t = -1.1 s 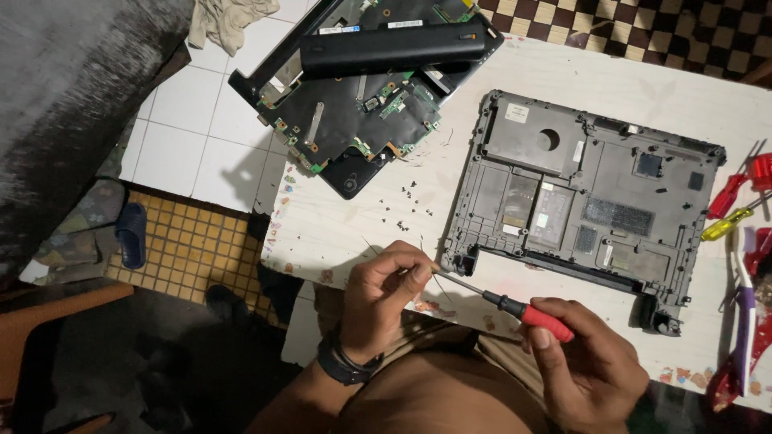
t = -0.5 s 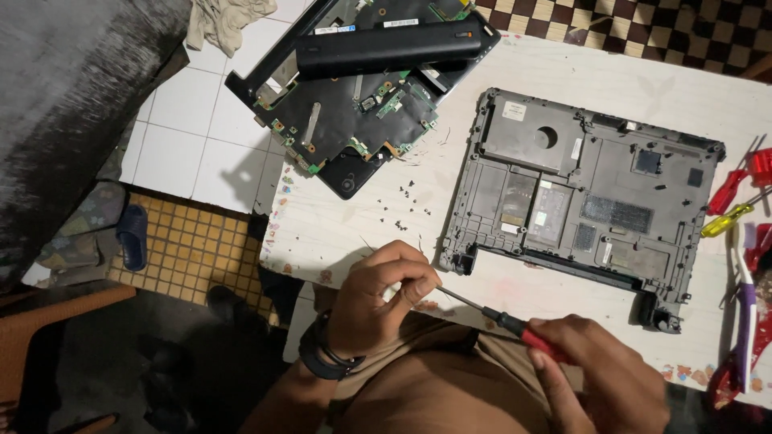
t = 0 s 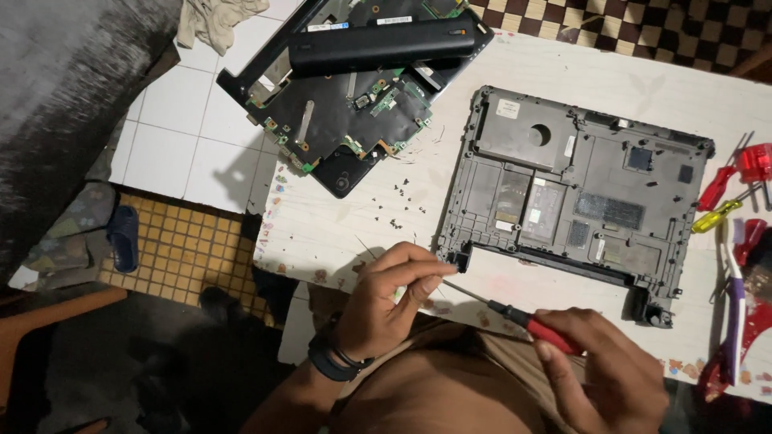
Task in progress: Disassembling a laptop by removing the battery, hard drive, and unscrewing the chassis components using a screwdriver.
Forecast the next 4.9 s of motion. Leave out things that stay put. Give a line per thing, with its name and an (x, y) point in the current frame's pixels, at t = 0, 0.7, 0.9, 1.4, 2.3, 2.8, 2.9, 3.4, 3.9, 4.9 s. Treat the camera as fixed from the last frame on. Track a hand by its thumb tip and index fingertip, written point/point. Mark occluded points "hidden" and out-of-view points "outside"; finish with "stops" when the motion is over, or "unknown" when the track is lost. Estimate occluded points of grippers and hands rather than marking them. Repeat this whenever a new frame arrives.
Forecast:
red and black handled screwdriver: (519, 317) (501, 278) (497, 273) (490, 267) (478, 274) (476, 264) (473, 265) (485, 273) (480, 273) (464, 268)
left hand: (435, 277)/(456, 270) (426, 259)/(437, 242) (425, 260)/(434, 243) (440, 263)/(448, 244) (484, 301)/(485, 250) (465, 276)/(484, 257) (453, 281)/(491, 247) (486, 301)/(498, 235) (475, 296)/(488, 228) (461, 284)/(440, 259)
right hand: (540, 344)/(539, 314) (504, 298)/(507, 275) (499, 290)/(498, 270) (489, 283)/(490, 271) (461, 289)/(511, 288) (465, 305)/(507, 277) (489, 281)/(470, 258) (471, 290)/(481, 276) (463, 286)/(474, 264) (485, 289)/(459, 258)

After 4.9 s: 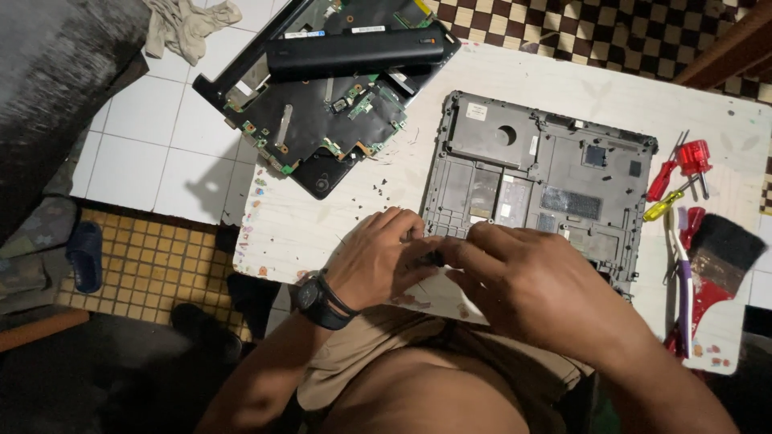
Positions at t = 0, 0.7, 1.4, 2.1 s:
left hand: (439, 274)/(418, 254) (439, 272)/(440, 243) stops
right hand: (461, 276)/(436, 247) (456, 276)/(467, 270) (456, 277)/(458, 262) (449, 281)/(452, 262)

